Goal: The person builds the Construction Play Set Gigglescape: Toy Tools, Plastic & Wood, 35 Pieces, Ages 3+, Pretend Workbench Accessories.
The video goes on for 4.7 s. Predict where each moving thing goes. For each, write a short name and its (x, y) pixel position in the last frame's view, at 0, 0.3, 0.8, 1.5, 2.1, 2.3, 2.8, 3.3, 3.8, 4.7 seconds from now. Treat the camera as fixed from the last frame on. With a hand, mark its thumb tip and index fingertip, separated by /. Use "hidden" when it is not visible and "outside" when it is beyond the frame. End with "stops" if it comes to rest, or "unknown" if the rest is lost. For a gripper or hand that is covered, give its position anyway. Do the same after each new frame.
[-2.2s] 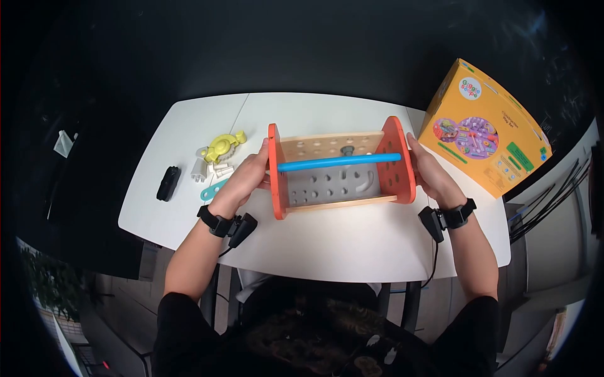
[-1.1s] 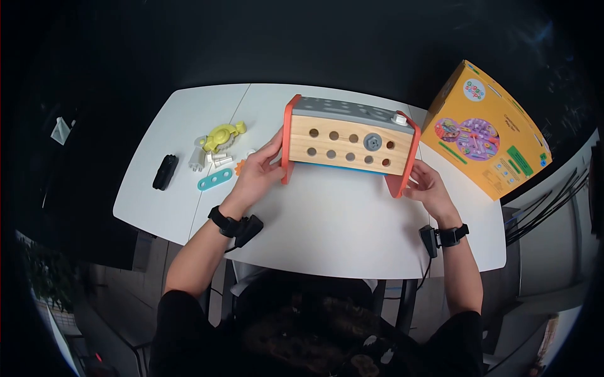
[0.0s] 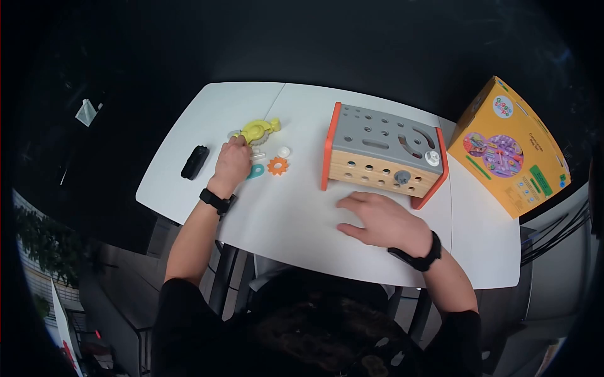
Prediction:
orange toy gear: (277, 166) (277, 166) (279, 168) (274, 158) (337, 188) (358, 189) (374, 185) (378, 177) (382, 172) (376, 184)
white toy bolt: (258, 156) (259, 157) (255, 155) (266, 163) (341, 180) (361, 181) (376, 180) (376, 179) (376, 175) (377, 191)
left hand: (246, 156)/(246, 153) (245, 156)/(246, 152) (252, 160)/(248, 149) (266, 169)/(260, 151) (332, 201)/(318, 184) (349, 202)/(342, 177) (364, 199)/(382, 148) (366, 187)/(391, 146) (369, 177)/(391, 147) (233, 146)/(232, 127)
right hand: (343, 223)/(344, 205) (287, 198)/(286, 180) (282, 179)/(284, 170) (283, 151)/(284, 143) (337, 199)/(343, 181) (356, 199)/(360, 183) (370, 193)/(372, 176) (375, 183)/(371, 165) (388, 185)/(390, 167) (427, 154)/(419, 141)

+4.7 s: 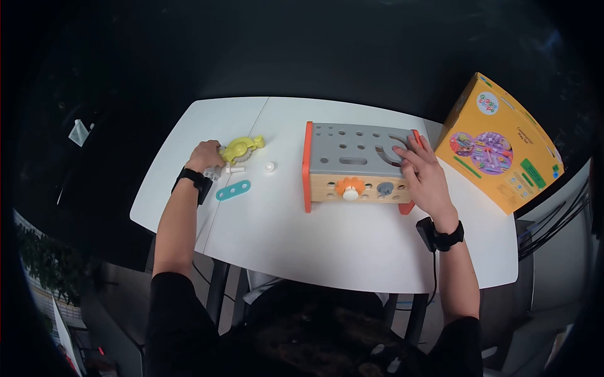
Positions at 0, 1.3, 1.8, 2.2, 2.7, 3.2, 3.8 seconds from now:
wooden toy toolbox workbench: (361, 165) hidden (356, 174) (357, 175) (366, 174) (377, 176) (377, 176)
white toy bolt: (235, 170) hidden hidden hidden hidden (236, 171) (315, 168)
yellow-green toy circular saw: (237, 149) (321, 118) (318, 121) (320, 124) (318, 119) stops
left hand: (220, 163)/(218, 145) (312, 124)/(314, 94) (309, 128)/(313, 99) (308, 132)/(313, 101) (267, 141)/(269, 133) (230, 172)/(232, 165) (308, 177)/(309, 166)

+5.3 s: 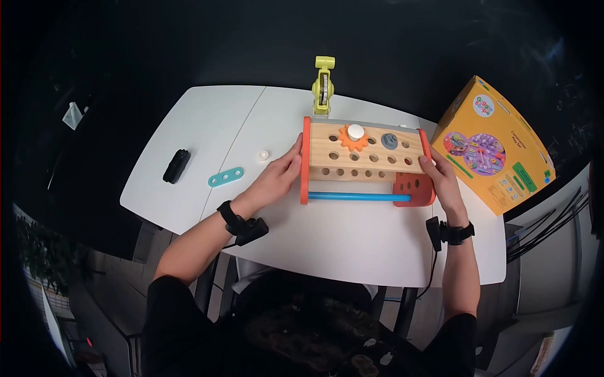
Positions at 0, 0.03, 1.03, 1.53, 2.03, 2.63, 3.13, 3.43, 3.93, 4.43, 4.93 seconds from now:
white toy nut: (263, 155) (263, 155) (274, 145) (282, 140) (324, 162) (324, 171) (319, 167) stops
left hand: (302, 155)/(303, 137) (300, 153)/(303, 137) (272, 154)/(273, 142) (282, 148)/(286, 134) (320, 174)/(327, 142) (293, 171)/(294, 160) (296, 166)/(298, 160) stops
right hand: (422, 154)/(417, 143) (421, 153)/(417, 141) (423, 148)/(424, 136) (356, 174)/(352, 156) (329, 165)/(325, 149) (331, 175)/(330, 166) (327, 169)/(322, 159) (325, 167)/(320, 160) stops

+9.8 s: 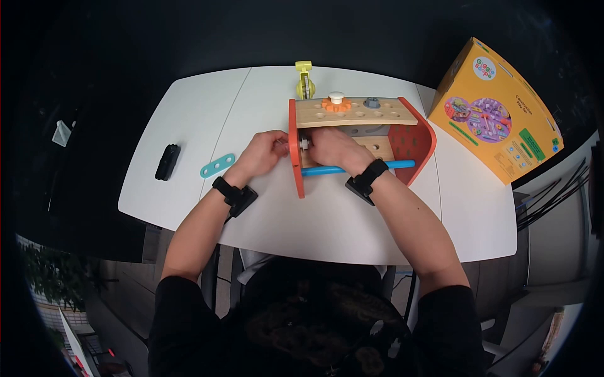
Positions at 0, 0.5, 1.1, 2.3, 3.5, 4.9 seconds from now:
left hand: (287, 143)/(291, 140) (287, 144)/(290, 139) (286, 142)/(290, 140) (288, 143)/(291, 140) (296, 104)/(298, 125) (258, 167)/(263, 140)
right hand: (317, 144)/(311, 138) (312, 151)/(312, 141) (310, 150)/(310, 141) (308, 144)/(307, 138) (436, 107)/(420, 118) (406, 183)/(417, 133)

